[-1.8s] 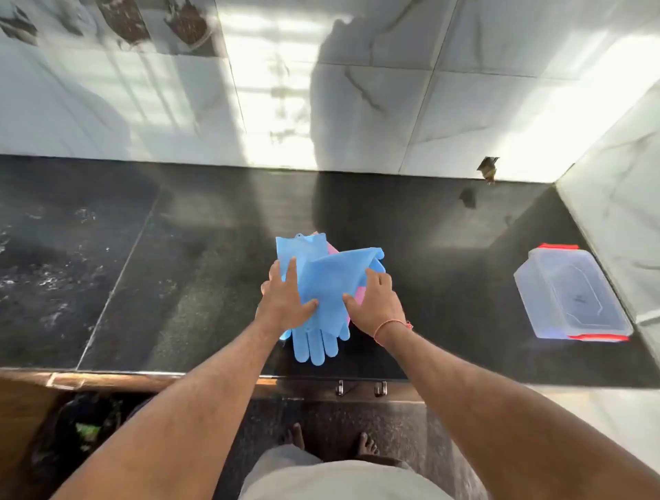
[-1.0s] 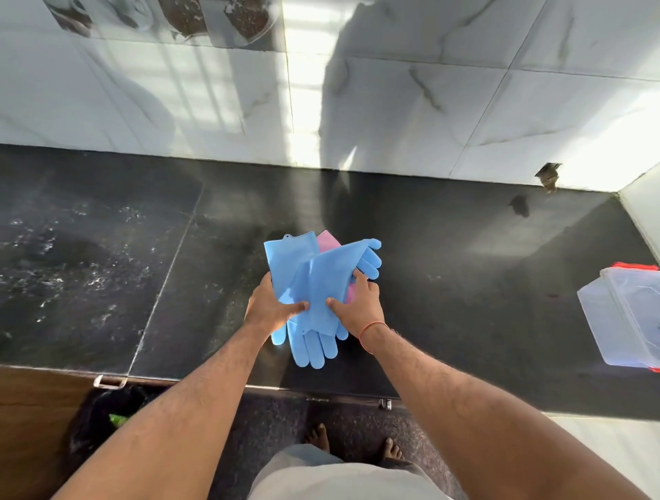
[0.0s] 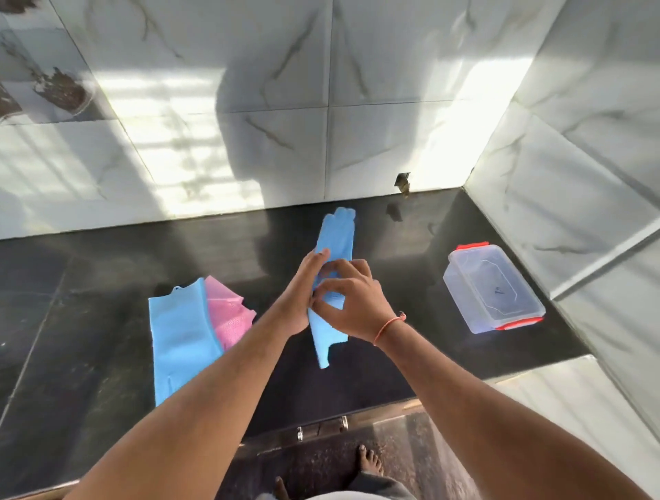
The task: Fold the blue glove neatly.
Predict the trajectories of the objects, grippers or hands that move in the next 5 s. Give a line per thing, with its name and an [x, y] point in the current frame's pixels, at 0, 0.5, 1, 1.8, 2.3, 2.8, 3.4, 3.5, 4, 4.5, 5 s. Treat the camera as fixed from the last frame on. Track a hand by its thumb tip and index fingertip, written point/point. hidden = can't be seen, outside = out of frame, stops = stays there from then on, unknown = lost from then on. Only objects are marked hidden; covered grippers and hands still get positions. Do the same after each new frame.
blue silicone glove: [332, 278] [365, 295] [340, 338] [331, 337] stops
blue silicone glove: [184, 338] [184, 338] [184, 338] [184, 338] [183, 344] [190, 351] [248, 314] [251, 328] [336, 336] [383, 306] [390, 313]
left hand: [329, 253]/[342, 264] [350, 270]/[357, 270] [317, 319]/[319, 303] [293, 313]/[283, 288] [217, 353]/[232, 352] [195, 353]/[217, 346] [245, 274]/[247, 286] [256, 269]/[257, 279] [304, 256]/[326, 273] [366, 282]/[361, 272] [373, 279]/[361, 261]
right hand: [315, 300]/[314, 299] [375, 320]/[373, 311] [360, 365]/[363, 358] [339, 341]/[352, 335] [235, 378]/[249, 379] [212, 376]/[220, 380] [268, 302]/[269, 289] [271, 308]/[270, 289] [339, 304]/[338, 300] [389, 294]/[392, 290] [404, 322]/[408, 310]

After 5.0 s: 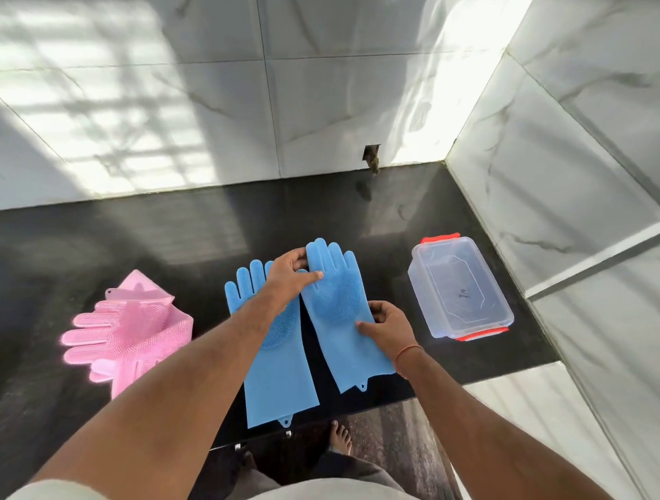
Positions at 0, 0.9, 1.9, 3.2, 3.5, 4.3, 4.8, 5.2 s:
blue silicone glove: [342, 314] [343, 320] [349, 327] [264, 338] [260, 340] [259, 347] stops
left hand: [323, 277]/[313, 254] [364, 325]/[362, 290] [373, 282]/[357, 276] [227, 311]/[219, 297] [222, 314]/[216, 299] [238, 374]/[229, 370] [242, 400]/[236, 405] [246, 403]/[239, 408]
right hand: [356, 326]/[363, 311] [365, 332]/[374, 335] [374, 348]/[390, 336] [259, 397]/[250, 376] [248, 400]/[240, 377] [294, 385]/[305, 377] [298, 383]/[304, 387] [301, 382]/[305, 387]

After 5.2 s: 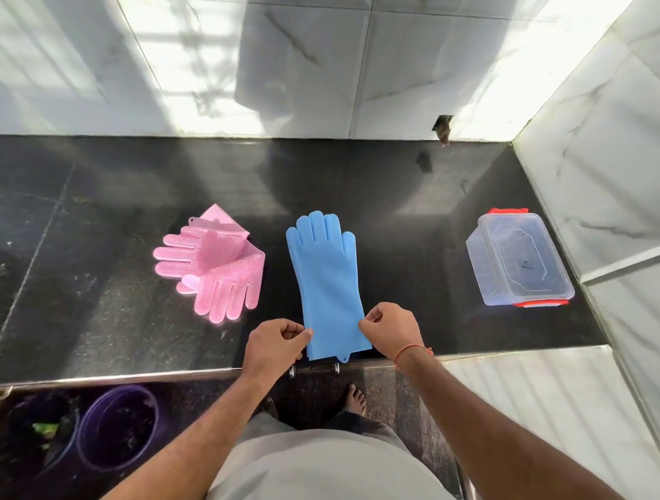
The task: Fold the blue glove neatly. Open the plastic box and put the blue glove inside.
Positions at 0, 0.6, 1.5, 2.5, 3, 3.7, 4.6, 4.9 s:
blue silicone glove: [328, 287] [328, 289] [328, 307] [329, 263] [332, 255] stops
left hand: [312, 331]/[306, 334] [310, 352]/[305, 361] [300, 362]/[307, 339] [313, 261]/[302, 249] [310, 269]/[304, 237] [321, 273]/[318, 240] [450, 243]/[467, 218] [496, 257]/[515, 238]
right hand: [363, 321]/[367, 326] [359, 334]/[366, 320] [368, 352]/[349, 342] [351, 253]/[361, 266] [346, 259]/[359, 227] [331, 273]/[334, 243] [469, 295]/[484, 294] [525, 304]/[536, 313]

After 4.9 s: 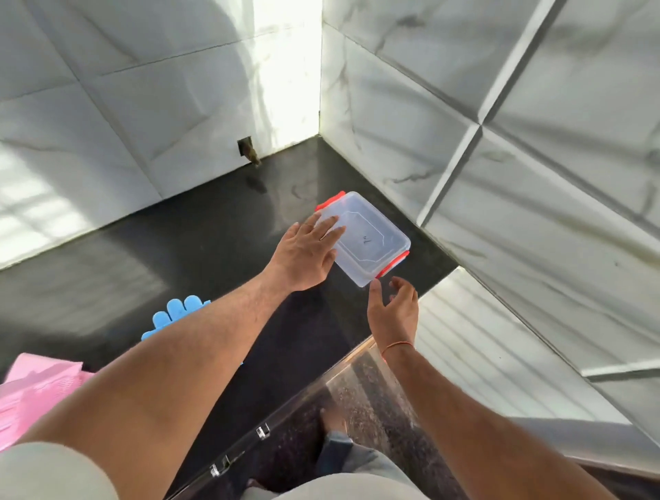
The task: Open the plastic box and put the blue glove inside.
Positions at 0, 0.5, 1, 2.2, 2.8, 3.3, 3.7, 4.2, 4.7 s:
clear plastic box with red latches: [361, 240] [322, 250] [264, 289] [261, 294] [263, 291] stops
clear plastic lid: [365, 236] [325, 241] [262, 283] [260, 287] [262, 287] [258, 274] [319, 241] [373, 248] [360, 251]
left hand: [334, 250]/[342, 225] [313, 274]/[314, 263] [204, 288]/[205, 296] [248, 330]/[186, 284] [260, 330]/[227, 283] [260, 332]/[229, 290] stops
right hand: [374, 278]/[390, 278] [366, 253]/[365, 257] [306, 257]/[304, 267] [264, 297]/[250, 236] [284, 320]/[229, 271] [275, 304]/[224, 262] [308, 249]/[301, 246] [375, 233]/[356, 248] [388, 258]/[382, 248]

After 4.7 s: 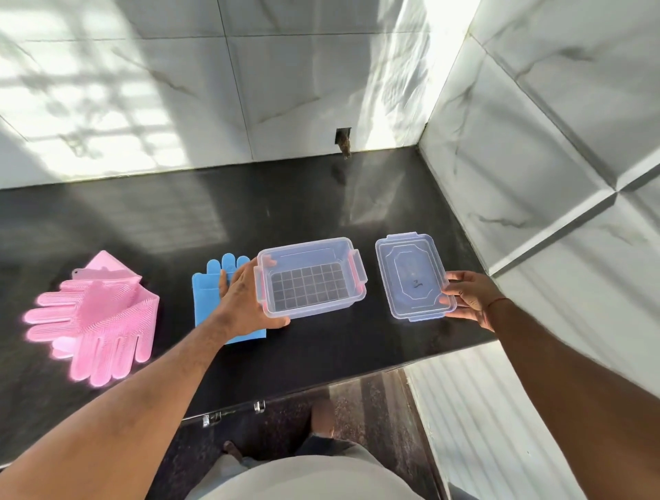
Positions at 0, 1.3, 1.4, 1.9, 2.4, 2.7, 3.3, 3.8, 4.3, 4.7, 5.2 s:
blue silicone glove: hidden [228, 310] [225, 312] [194, 315] [223, 295] [276, 288] [308, 280] [307, 285] hidden hidden hidden
blue silicone glove: [213, 294] [225, 307] [224, 309] [191, 312] [226, 286] [278, 276] [308, 273] [307, 281] [314, 288] [316, 279] [312, 280]
left hand: [290, 315]/[273, 264] [233, 302]/[216, 245] [228, 301]/[215, 252] [194, 292]/[183, 285] [196, 272]/[212, 264] [256, 273]/[258, 263] [291, 272]/[272, 256] [298, 282]/[273, 251] [302, 265]/[305, 252] [301, 290]/[293, 271] [296, 291]/[294, 272]
right hand: [443, 295]/[440, 282] [244, 333]/[258, 335] [236, 329]/[250, 330] [203, 314]/[217, 306] [243, 265]/[248, 258] [296, 250]/[300, 246] [323, 270]/[339, 252] [327, 274]/[331, 245] [318, 275]/[313, 266] [324, 290]/[315, 264] [319, 285]/[316, 270]

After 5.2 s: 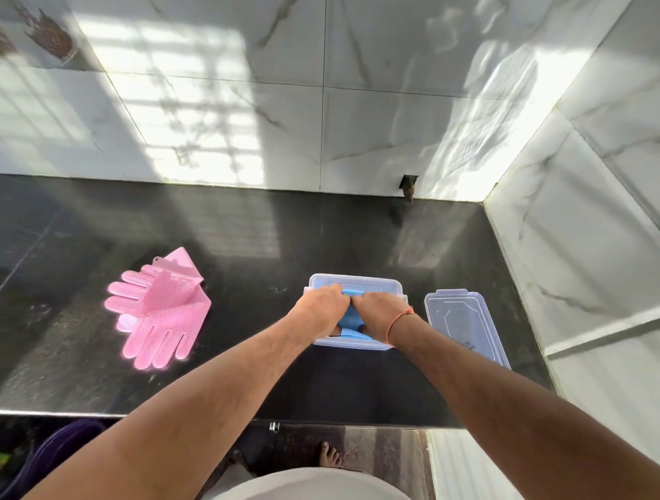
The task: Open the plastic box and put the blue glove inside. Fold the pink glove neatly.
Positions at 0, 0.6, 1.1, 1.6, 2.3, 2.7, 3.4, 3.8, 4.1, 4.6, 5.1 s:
blue silicone glove: [352, 314] [407, 335] stops
clear plastic box with red latches: [354, 311] [352, 311] [379, 313] [410, 331] [418, 333] stops
pink silicone glove: [170, 326] [170, 326] [170, 326] [170, 326] [170, 326] [156, 329] [121, 273] [84, 265] [97, 276] [207, 308] [304, 333]
left hand: [335, 322]/[337, 303] [323, 312]/[314, 339] [350, 305]/[349, 299] [373, 314]/[372, 304] [134, 362]/[141, 311] [125, 349]/[138, 325] [116, 274]/[99, 265] [47, 221]/[58, 228] [54, 202]/[72, 216] [188, 225]/[201, 232] [289, 258]/[302, 255]
right hand: [359, 321]/[358, 306] [384, 296]/[362, 282] [411, 328]/[407, 309] [422, 348]/[432, 329] [161, 358]/[159, 320] [156, 347]/[158, 309] [115, 266]/[125, 262] [79, 253]/[122, 252] [79, 276]/[124, 243] [196, 323]/[211, 304] [304, 332]/[312, 322]

